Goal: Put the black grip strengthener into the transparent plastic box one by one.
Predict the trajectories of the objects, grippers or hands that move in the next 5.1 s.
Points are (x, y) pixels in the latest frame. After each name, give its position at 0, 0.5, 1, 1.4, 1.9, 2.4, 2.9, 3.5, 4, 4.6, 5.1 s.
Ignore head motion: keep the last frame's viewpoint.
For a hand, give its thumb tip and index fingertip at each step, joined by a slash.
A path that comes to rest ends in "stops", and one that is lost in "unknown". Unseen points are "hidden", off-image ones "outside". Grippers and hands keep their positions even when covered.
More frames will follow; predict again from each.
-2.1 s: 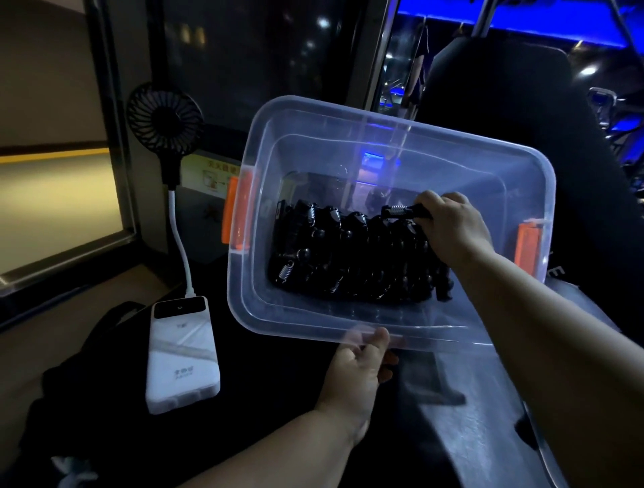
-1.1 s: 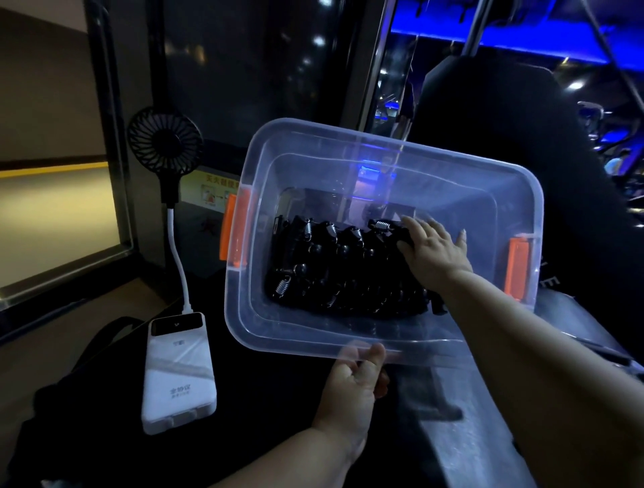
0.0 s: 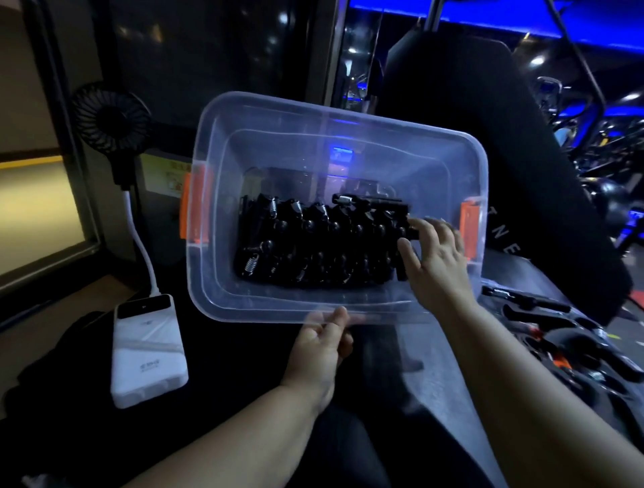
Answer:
black grip strengthener: hidden (503, 363) (533, 375) (518, 371) (489, 370) (504, 362) (414, 286) (379, 281) (339, 198) (290, 189) (287, 194)
right hand: (401, 238)/(409, 221) (502, 337)/(525, 322) (494, 355)/(523, 348) (467, 377)/(499, 346) (457, 385)/(479, 355) (554, 347)/(510, 380) (426, 271)/(436, 290) (375, 284)/(391, 270) (343, 208)/(346, 195) (300, 193)/(304, 183) (294, 199)/(306, 171)

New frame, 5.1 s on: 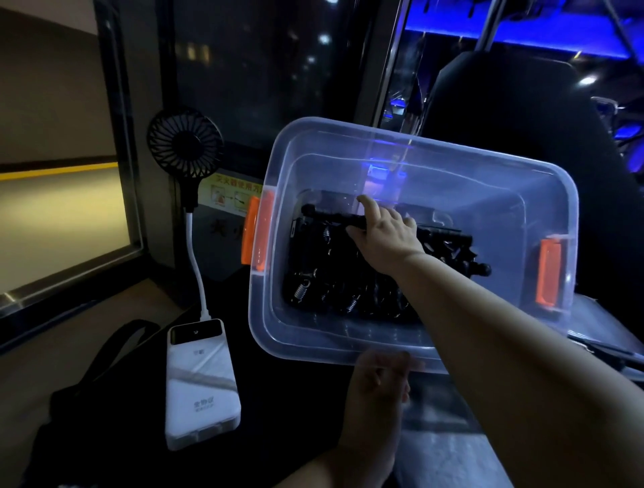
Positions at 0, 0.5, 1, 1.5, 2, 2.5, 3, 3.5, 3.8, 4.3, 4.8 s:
black grip strengthener: outside outside outside outside outside outside (558, 440) (523, 454) (525, 477) (527, 394) (424, 223)
right hand: (350, 225)/(363, 196) (415, 253)/(431, 228) (575, 354)/(588, 340) (632, 439)/outside (613, 433)/(614, 430) (586, 384)/(587, 377) (537, 382)/(558, 395) (503, 414)/(519, 409) (521, 477)/(517, 444) (518, 400)/(519, 375) (432, 233)/(431, 213)

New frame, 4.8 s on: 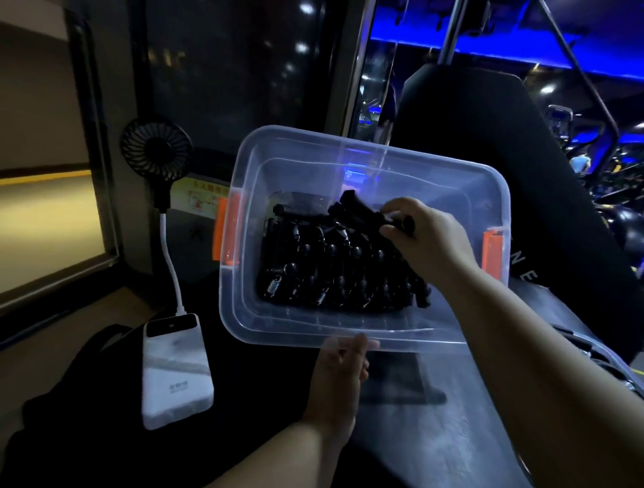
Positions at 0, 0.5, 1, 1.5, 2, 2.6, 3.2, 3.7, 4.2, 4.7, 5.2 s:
black grip strengthener: (372, 216) (321, 202) (307, 206) stops
black grip strengthener: (576, 360) (576, 360) (576, 360) (576, 360) (576, 360) (566, 362) (558, 363) (576, 382) (581, 414) (580, 416) (566, 390)
right hand: (383, 226)/(383, 209) (329, 202)/(325, 194) (312, 210)/(318, 198) (338, 229)/(349, 203) (409, 293)/(417, 280) (528, 334)/(549, 340) (519, 357)/(552, 372) (511, 381)/(560, 387) (540, 407)/(568, 413) (537, 408)/(563, 411) (553, 365)/(566, 377)

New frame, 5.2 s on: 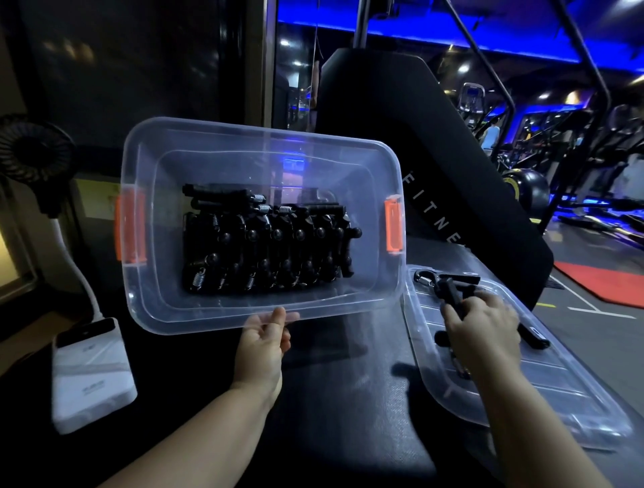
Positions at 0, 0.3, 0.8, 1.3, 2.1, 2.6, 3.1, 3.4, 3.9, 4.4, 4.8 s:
black grip strengthener: (455, 322) (420, 320) (358, 363) (356, 349) (340, 265) (314, 185) (307, 199) stops
right hand: (445, 304)/(458, 312) (420, 299)/(424, 311) (370, 314)/(371, 300) (335, 333)/(358, 333) (327, 268)/(334, 243) (306, 188)/(308, 176) (292, 200)/(294, 194) (287, 212)/(289, 189) (314, 246)/(321, 225) (368, 258)/(372, 252) (445, 285)/(461, 287)

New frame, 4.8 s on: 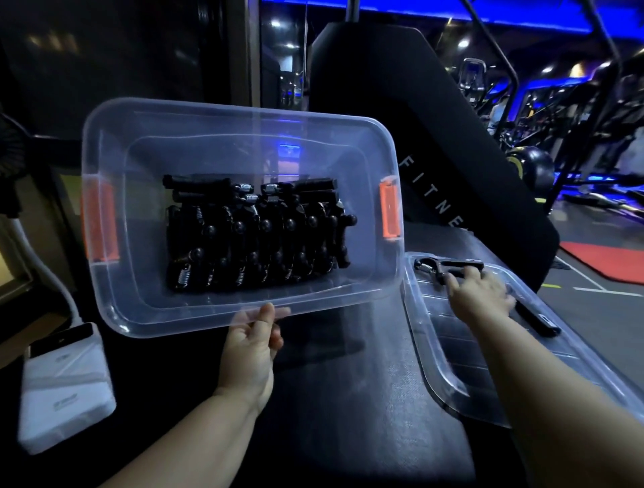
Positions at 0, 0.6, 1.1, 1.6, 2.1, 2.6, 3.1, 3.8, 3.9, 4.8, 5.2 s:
transparent plastic box with orange latches: (248, 216) (247, 216) (246, 215) (248, 215) (250, 215) (251, 214) (250, 214) (256, 215) stops
black grip strengthener: (518, 310) (509, 319) (487, 309) (413, 276) (343, 322) (321, 325) (323, 320) (269, 168) (248, 163) (209, 174) (210, 173)
left hand: (268, 302)/(274, 309) (268, 302)/(273, 307) (268, 302)/(271, 308) (267, 303)/(272, 309) (267, 301)/(270, 310) (268, 303)/(271, 311) (234, 305)/(274, 314) (237, 307)/(284, 313) stops
right hand: (448, 273)/(464, 274) (449, 299)/(468, 298) (456, 300)/(472, 295) (410, 285)/(386, 272) (330, 294)/(326, 274) (314, 321)/(307, 274) (301, 316)/(320, 286) (287, 173)/(292, 165) (273, 170)/(273, 160) (223, 182)/(238, 161) (233, 182)/(247, 154)

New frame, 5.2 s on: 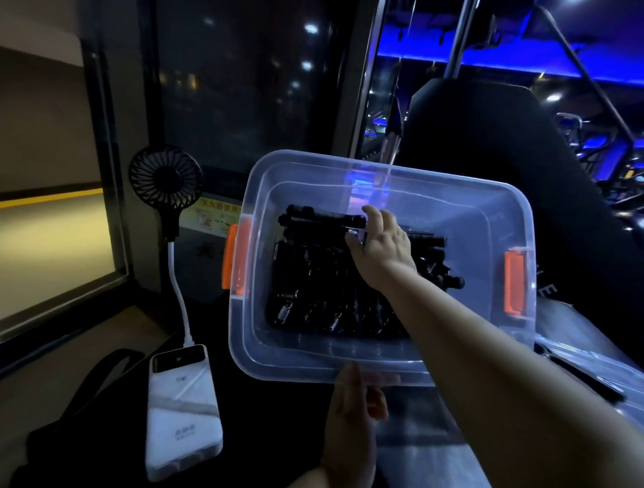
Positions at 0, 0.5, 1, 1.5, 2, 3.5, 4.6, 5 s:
black grip strengthener: (579, 372) (579, 372) (579, 372) (571, 372) (585, 392) (513, 270) (407, 230) (404, 231)
left hand: (357, 367)/(396, 381) (345, 361)/(383, 380) (346, 361)/(395, 387) (348, 361)/(389, 383) (348, 360)/(388, 380) (348, 360)/(400, 385) (356, 366)/(388, 377) (358, 358)/(374, 367)
right hand: (350, 230)/(365, 203) (426, 292)/(436, 270) (538, 319)/(536, 302) (528, 364)/(533, 352) (520, 364)/(541, 368) (500, 282)/(508, 258) (392, 232)/(390, 219) (380, 244)/(395, 211)

